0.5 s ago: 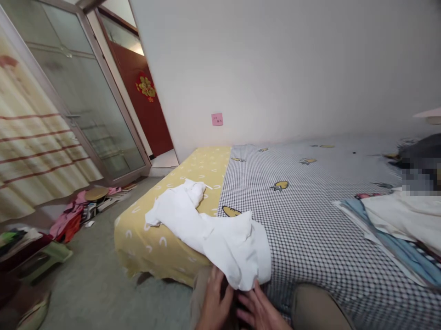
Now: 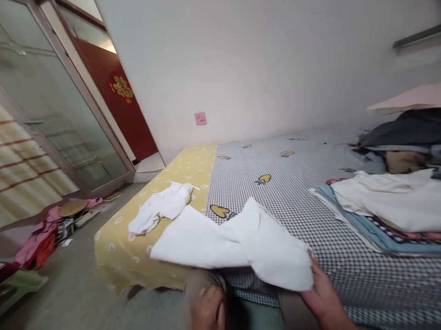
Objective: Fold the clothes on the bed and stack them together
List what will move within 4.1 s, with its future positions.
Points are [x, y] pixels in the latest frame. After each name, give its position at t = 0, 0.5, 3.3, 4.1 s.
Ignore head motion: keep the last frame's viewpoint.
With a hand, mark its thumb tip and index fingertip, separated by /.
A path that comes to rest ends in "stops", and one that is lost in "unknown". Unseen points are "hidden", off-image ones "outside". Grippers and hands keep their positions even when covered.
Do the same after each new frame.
white T-shirt: [238, 244] [246, 246] [255, 223] [254, 230]
left hand: [215, 299]/[224, 305] [239, 269]/[244, 255] [215, 254]/[216, 264] [201, 246]/[201, 237]
right hand: [301, 248]/[286, 243] [299, 256]/[305, 247] [305, 235]/[305, 235] [330, 244]/[322, 235]

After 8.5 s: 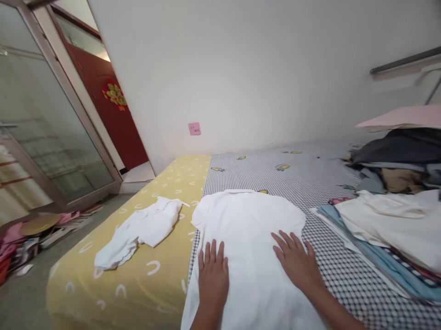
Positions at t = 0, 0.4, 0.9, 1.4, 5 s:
white T-shirt: [249, 252] [249, 252] [249, 252] [249, 252] [232, 249]
right hand: [277, 246]/[272, 233] [277, 245]/[272, 233] [277, 245]/[273, 232] [281, 245]/[278, 233] [247, 209]/[239, 201]

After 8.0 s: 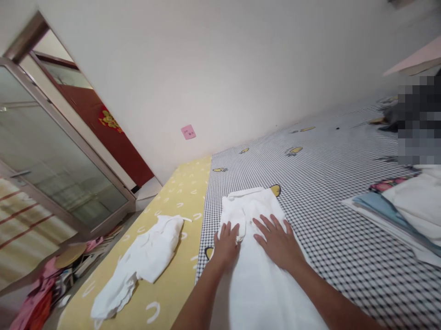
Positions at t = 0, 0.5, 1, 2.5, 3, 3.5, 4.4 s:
white T-shirt: [252, 252] [263, 264] [263, 264] [282, 275] [283, 275] [279, 284] [279, 280]
left hand: [236, 245]/[239, 226] [255, 241]/[244, 220] outside outside outside outside outside
right hand: [257, 234]/[254, 220] [257, 234]/[254, 219] [268, 235]/[266, 216] outside [244, 256]/[246, 242] [253, 246]/[247, 226] outside

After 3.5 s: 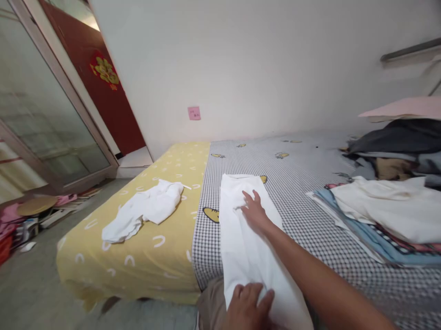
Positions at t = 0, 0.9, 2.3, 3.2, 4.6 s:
white T-shirt: [248, 240] [251, 233] [264, 238] [248, 219] [248, 219]
left hand: [268, 314]/[272, 290] [236, 284]/[236, 284] [234, 213]/[242, 224] [219, 192]/[213, 186] [239, 207]/[234, 197]
right hand: [244, 206]/[241, 193] [318, 306]/[311, 281] [289, 216]/[276, 214] [260, 191]/[260, 177] [255, 211]/[253, 196]

